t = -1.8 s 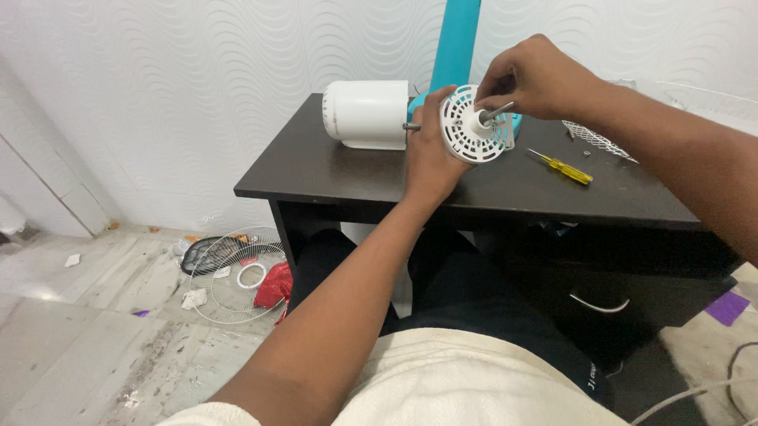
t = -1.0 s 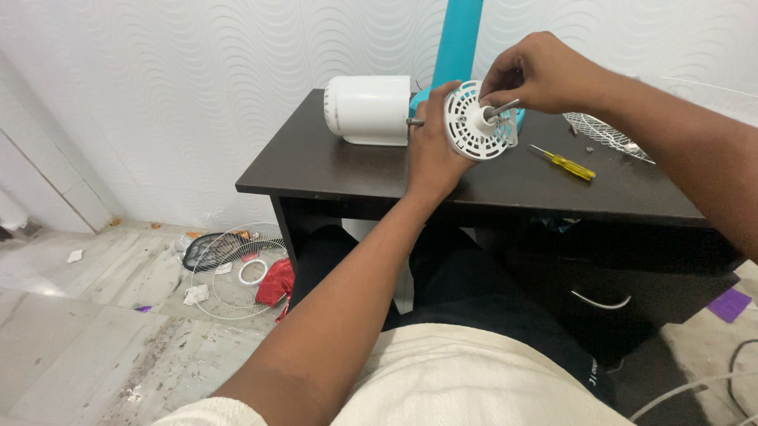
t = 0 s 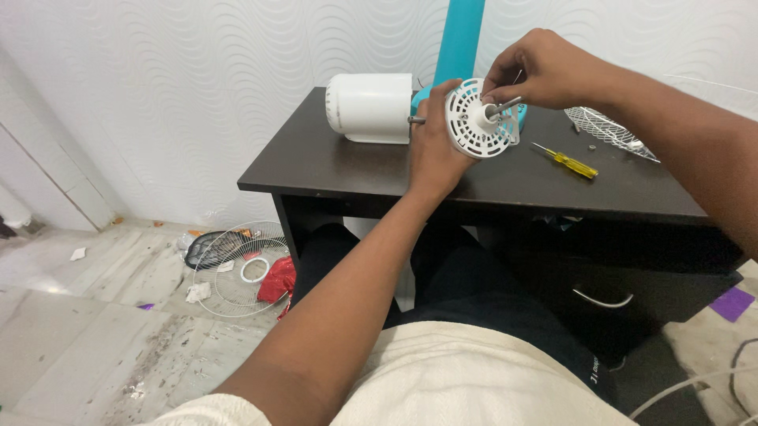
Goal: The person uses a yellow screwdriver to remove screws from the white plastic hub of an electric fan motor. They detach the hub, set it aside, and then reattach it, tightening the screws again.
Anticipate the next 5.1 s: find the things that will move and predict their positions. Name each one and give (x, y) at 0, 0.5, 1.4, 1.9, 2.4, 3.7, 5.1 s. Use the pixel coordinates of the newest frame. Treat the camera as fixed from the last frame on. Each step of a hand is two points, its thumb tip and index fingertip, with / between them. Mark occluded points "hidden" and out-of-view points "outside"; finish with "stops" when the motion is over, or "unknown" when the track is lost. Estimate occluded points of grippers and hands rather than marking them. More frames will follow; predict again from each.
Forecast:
yellow screwdriver: (567, 162) (567, 162) (567, 162) (567, 162) (542, 97) (518, 81) (519, 80)
right hand: (493, 101)/(491, 92) (493, 97)/(486, 87) (491, 105)/(488, 94) (539, 145)/(551, 135) (547, 94)/(540, 94) (528, 88)/(516, 72) (528, 89)/(516, 75)

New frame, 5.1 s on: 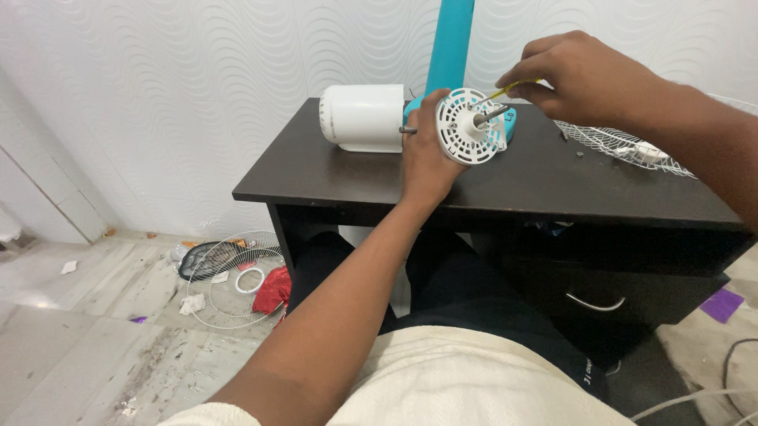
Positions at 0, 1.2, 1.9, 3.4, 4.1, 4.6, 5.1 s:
right hand: (516, 97)/(505, 83) (525, 99)/(525, 76) (517, 86)/(512, 65) (509, 94)/(526, 78) (521, 102)/(523, 63) (511, 96)/(505, 65) (511, 101)/(510, 69)

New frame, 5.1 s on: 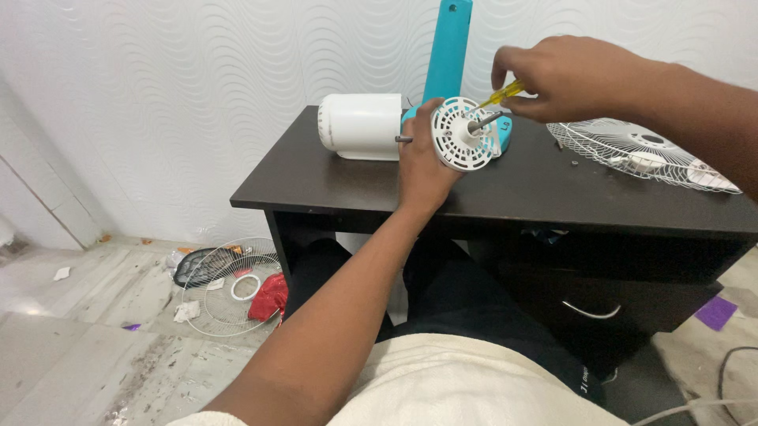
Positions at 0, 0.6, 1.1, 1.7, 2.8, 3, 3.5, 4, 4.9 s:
fan motor with white plastic hub: (462, 134) (463, 132) (464, 131) (466, 132) (466, 131) (467, 133) (465, 133) (473, 133) (501, 133)
yellow screwdriver: (500, 96) (503, 97) (492, 98) (507, 92) (498, 98) (495, 99) (496, 99) (555, 163) (563, 177)
left hand: (479, 158)/(439, 100) (480, 155)/(441, 97) (483, 152)/(443, 97) (484, 154)/(445, 97) (482, 153)/(445, 95) (483, 155)/(446, 97) (481, 156)/(444, 97) (498, 154)/(426, 80) (518, 154)/(457, 45)
right hand: (507, 111)/(507, 79) (509, 108)/(513, 89) (501, 107)/(496, 93) (515, 102)/(521, 89) (508, 110)/(497, 89) (507, 108)/(499, 94) (504, 100)/(507, 91) (557, 171)/(570, 166) (513, 150)/(513, 103)

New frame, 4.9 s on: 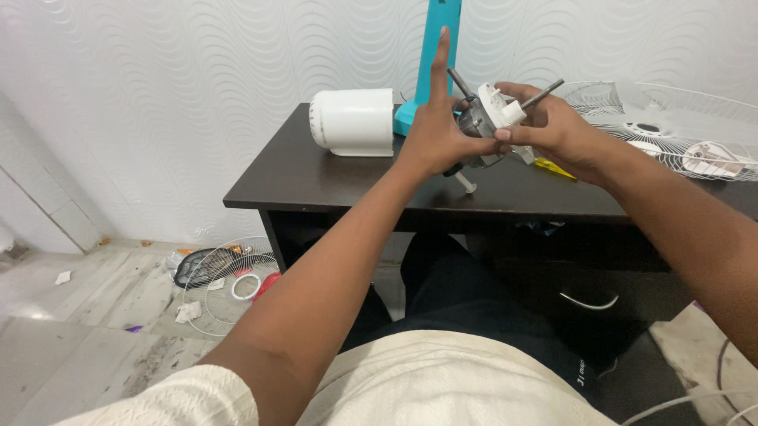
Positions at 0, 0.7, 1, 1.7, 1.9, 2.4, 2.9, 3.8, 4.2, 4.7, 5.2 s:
fan motor with white plastic hub: (488, 122) (497, 119) (497, 128) (473, 112) (472, 114) (472, 123) (472, 128) (464, 129) (459, 128) (476, 129) (477, 129)
left hand: (505, 143)/(441, 35) (476, 189)/(444, 90) (472, 148)/(467, 92) (440, 114)/(441, 107) (440, 115)/(438, 110) (444, 120)/(445, 115) (447, 113)/(444, 125) (416, 112)/(434, 138) (418, 106)/(438, 133) (466, 166)/(439, 132) (472, 183)/(469, 70)
right hand: (500, 138)/(500, 92) (529, 82)/(503, 116) (535, 82)/(491, 110) (495, 120)/(522, 91) (490, 118)/(515, 92) (487, 124)/(495, 107) (493, 106)/(492, 136) (486, 103)/(477, 128) (489, 123)/(478, 128) (485, 163)/(503, 96) (492, 173)/(476, 89)

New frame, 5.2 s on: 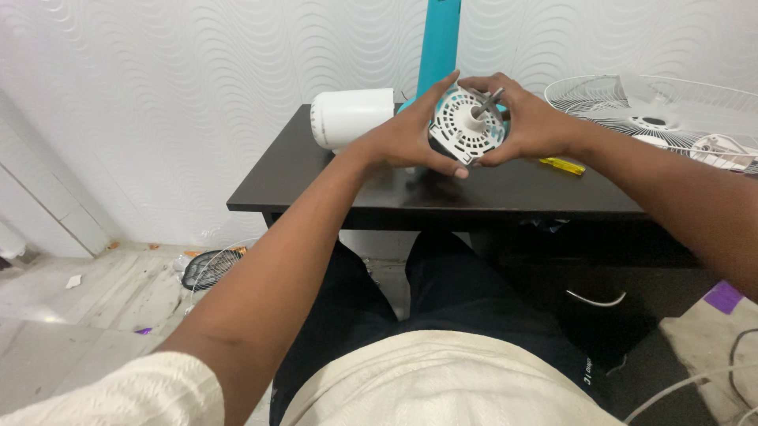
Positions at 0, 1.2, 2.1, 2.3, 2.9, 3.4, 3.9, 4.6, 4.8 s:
fan motor with white plastic hub: (467, 125) (444, 120) stops
yellow screwdriver: (557, 163) (532, 92) (506, 89) (500, 86) (483, 88) (481, 84) (478, 78) (482, 76) (483, 82)
left hand: (462, 180)/(457, 66) (457, 150)/(428, 80) (456, 149)/(426, 79) stops
right hand: (482, 169)/(465, 85) (556, 91)/(551, 101) (520, 94)/(515, 76) (515, 92)/(501, 76) (496, 96)/(482, 86) (494, 90)/(479, 77) (486, 84)/(480, 71) (481, 93)/(482, 66) (488, 86)/(489, 71)

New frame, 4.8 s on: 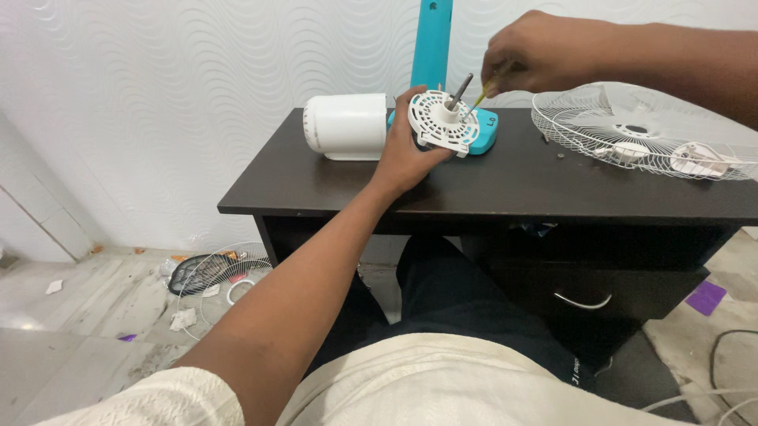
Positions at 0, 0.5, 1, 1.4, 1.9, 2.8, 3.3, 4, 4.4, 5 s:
yellow screwdriver: (487, 90) (491, 85) (493, 89) (496, 94) (500, 100) (493, 96) (512, 85) (484, 101) (537, 96) (573, 112)
small metal screw: (464, 118) (464, 119) (466, 119) (465, 118) (463, 118) (465, 118) (465, 119) (464, 121) (507, 124) (544, 152)
right hand: (489, 93)/(490, 80) (478, 104)/(472, 82) (481, 111)/(475, 92) (487, 115)/(489, 92) (489, 114)/(502, 99) (498, 112)/(492, 98) (500, 100)/(507, 93) (467, 124)/(472, 117) (512, 120)/(514, 122) (557, 126)/(563, 121)

